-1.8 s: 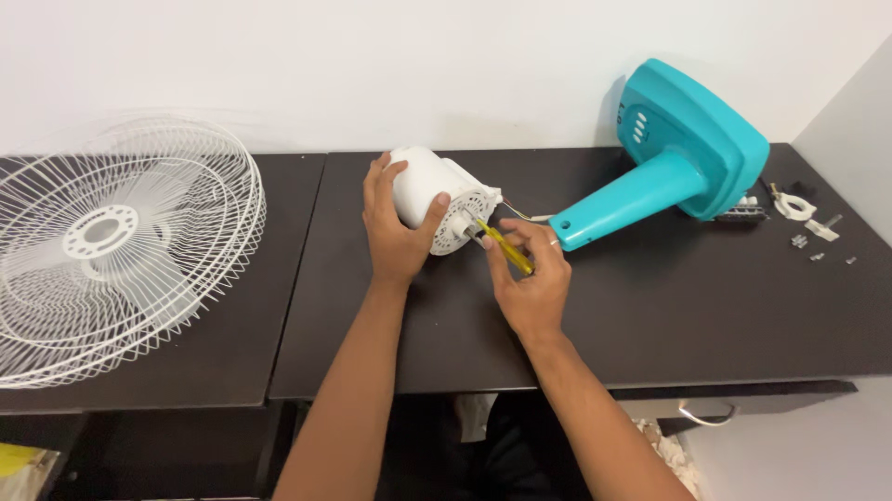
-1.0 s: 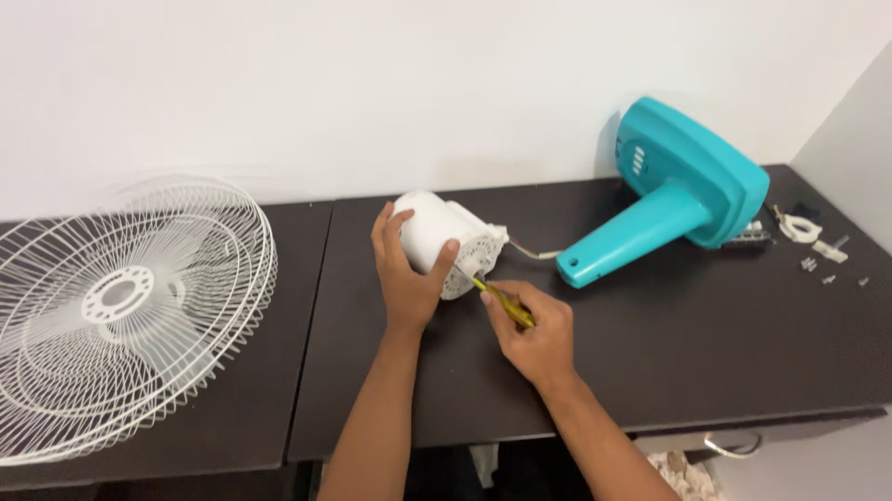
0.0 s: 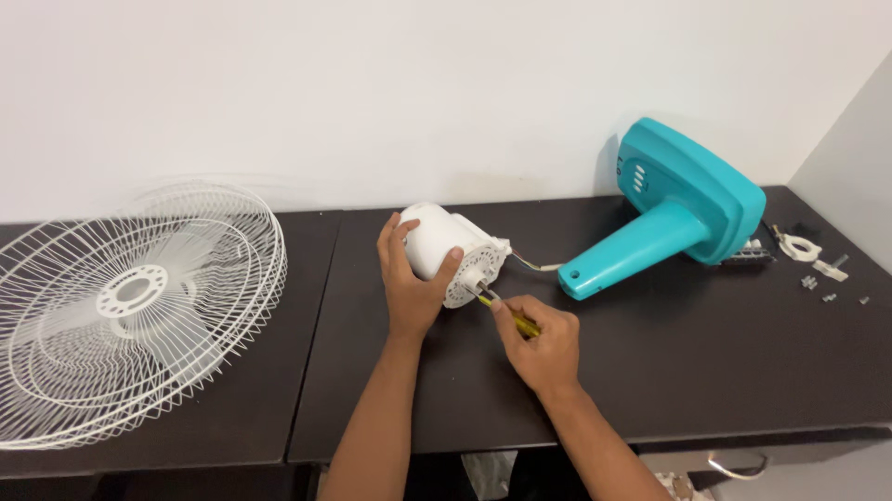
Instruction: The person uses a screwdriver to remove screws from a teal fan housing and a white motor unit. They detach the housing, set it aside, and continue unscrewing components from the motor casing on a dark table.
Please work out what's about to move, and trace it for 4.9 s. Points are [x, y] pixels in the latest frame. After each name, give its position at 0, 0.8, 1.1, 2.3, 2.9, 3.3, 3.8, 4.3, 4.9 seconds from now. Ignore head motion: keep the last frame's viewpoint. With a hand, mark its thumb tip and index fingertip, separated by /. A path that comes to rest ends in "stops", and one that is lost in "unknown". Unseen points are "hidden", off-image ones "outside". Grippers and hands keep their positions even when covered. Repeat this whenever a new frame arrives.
yellow-handled screwdriver: [505, 312] [501, 307] [502, 310] [501, 304] [490, 305] stops
right hand: [496, 300]/[500, 305] [495, 295]/[496, 309] [495, 296]/[501, 310] [488, 300]/[502, 295] [482, 305]/[487, 290] stops

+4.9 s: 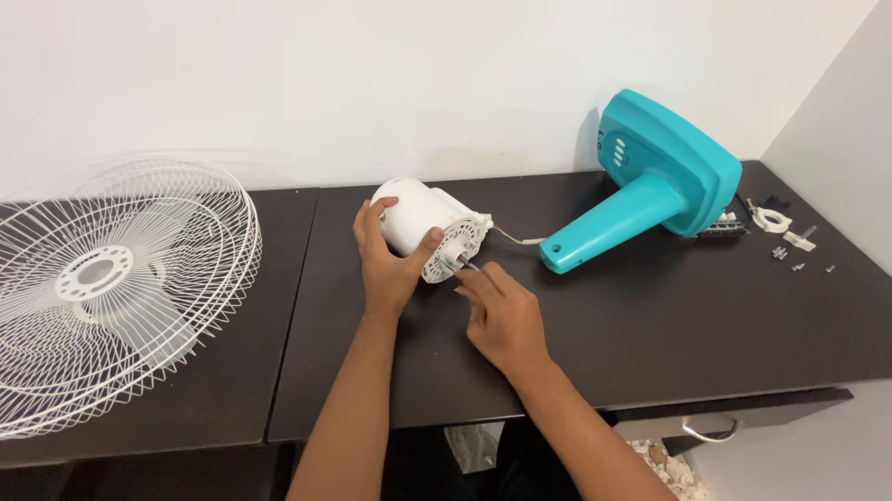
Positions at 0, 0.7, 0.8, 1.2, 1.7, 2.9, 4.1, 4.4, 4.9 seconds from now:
yellow-handled screwdriver: [466, 280] [472, 283] [477, 287] [464, 286] [462, 281] [450, 270] [468, 281] stops
left hand: [439, 233]/[393, 200] [438, 278]/[391, 201] [438, 274]/[394, 202] [431, 271]/[388, 199] [429, 267]/[390, 197] stops
right hand: [466, 288]/[463, 271] [458, 282]/[479, 280] [462, 280]/[477, 281] [452, 285]/[465, 276] [452, 283]/[465, 276] [448, 284]/[455, 271] [453, 272]/[464, 273] [455, 273]/[465, 291] [451, 274]/[464, 283]

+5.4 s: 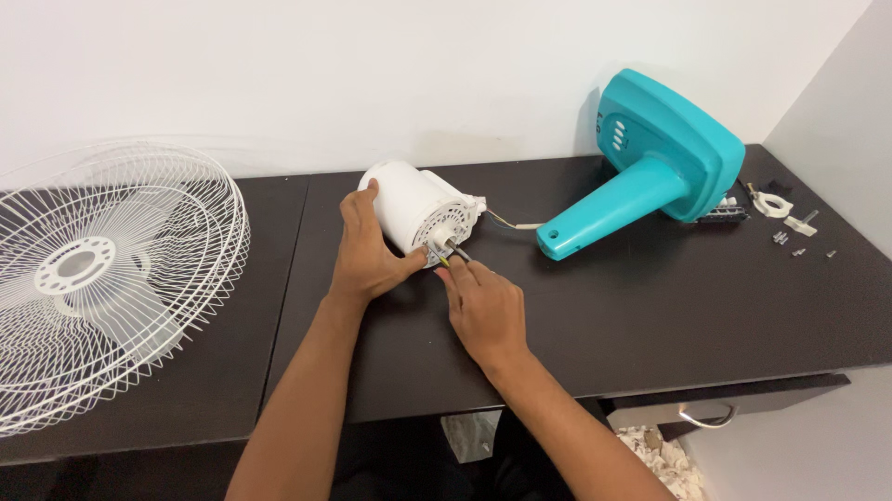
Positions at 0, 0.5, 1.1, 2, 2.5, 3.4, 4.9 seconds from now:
yellow-handled screwdriver: [447, 264] [449, 263] [463, 275] [452, 267] [452, 265] [458, 273] [463, 285]
left hand: [426, 253]/[369, 183] [428, 253]/[371, 183] [429, 254]/[372, 183] [430, 253]/[371, 184] [428, 253]/[371, 181] [427, 253]/[371, 180] [448, 262]/[453, 280]
right hand: [439, 273]/[452, 260] [443, 272]/[447, 256] [452, 265]/[464, 279] [448, 274]/[451, 259] [453, 272]/[453, 253] [458, 280]/[450, 257] [465, 272]/[457, 301]

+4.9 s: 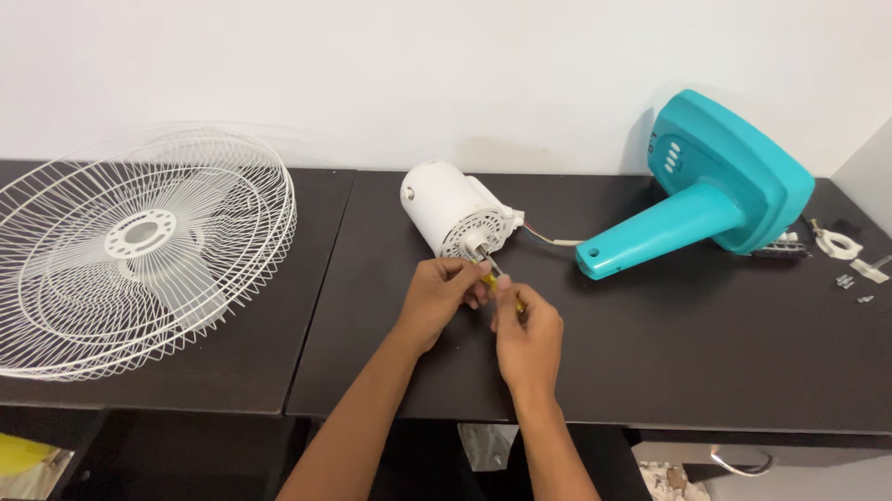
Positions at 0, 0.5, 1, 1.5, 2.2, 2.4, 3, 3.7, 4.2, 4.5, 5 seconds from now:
yellow-handled screwdriver: [499, 288] [494, 282] [491, 277] [490, 278] [482, 275] [481, 275] [486, 277] [488, 271] [484, 276] [479, 269] [483, 280]
left hand: [485, 263]/[488, 282] [483, 261]/[486, 281] [438, 234]/[424, 217] [445, 244]/[427, 237] [443, 243]/[427, 242] [444, 243]/[427, 242] [445, 243]/[425, 244] [444, 246]/[425, 245] [444, 247]/[426, 244] [450, 254]/[416, 218] [466, 253]/[463, 281]
right hand: [502, 275]/[491, 303] [508, 281]/[491, 306] [494, 284]/[492, 281] [486, 289]/[492, 266] [488, 285]/[481, 265] [491, 285]/[489, 264] [480, 290]/[490, 276] [495, 285]/[502, 267] [489, 290]/[486, 277] [488, 286]/[483, 275] [488, 296]/[485, 277]

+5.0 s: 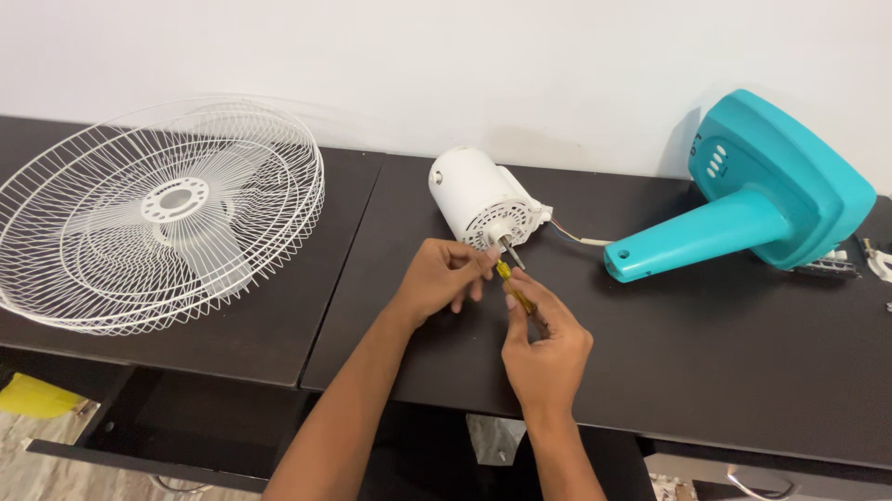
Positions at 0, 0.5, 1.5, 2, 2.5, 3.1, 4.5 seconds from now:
right hand: [513, 296]/[512, 277] [502, 296]/[512, 273] [488, 301]/[500, 275] [495, 298]/[504, 281] [487, 306]/[504, 280] [503, 293]/[501, 286] [499, 297]/[503, 277]

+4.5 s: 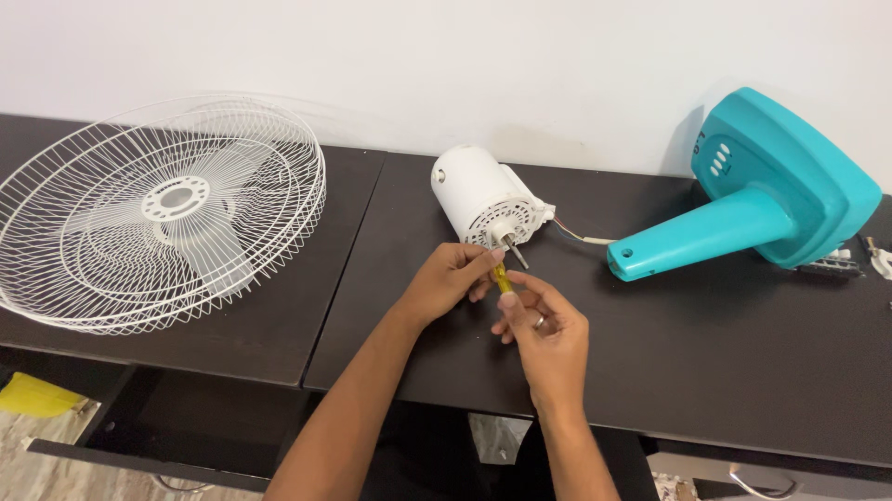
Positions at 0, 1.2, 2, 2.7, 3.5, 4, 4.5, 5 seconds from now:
left hand: [499, 252]/[495, 283] [500, 254]/[496, 286] [504, 256]/[496, 287] [504, 255]/[494, 287] [500, 254]/[498, 285] [496, 250]/[499, 283] [493, 246]/[492, 264] [482, 243]/[491, 229]
right hand: [502, 296]/[506, 276] [502, 295]/[514, 274] [500, 297]/[511, 270] [500, 299]/[514, 272] [499, 305]/[510, 282] [490, 312]/[503, 289] [494, 308]/[506, 290] [505, 306]/[505, 293]

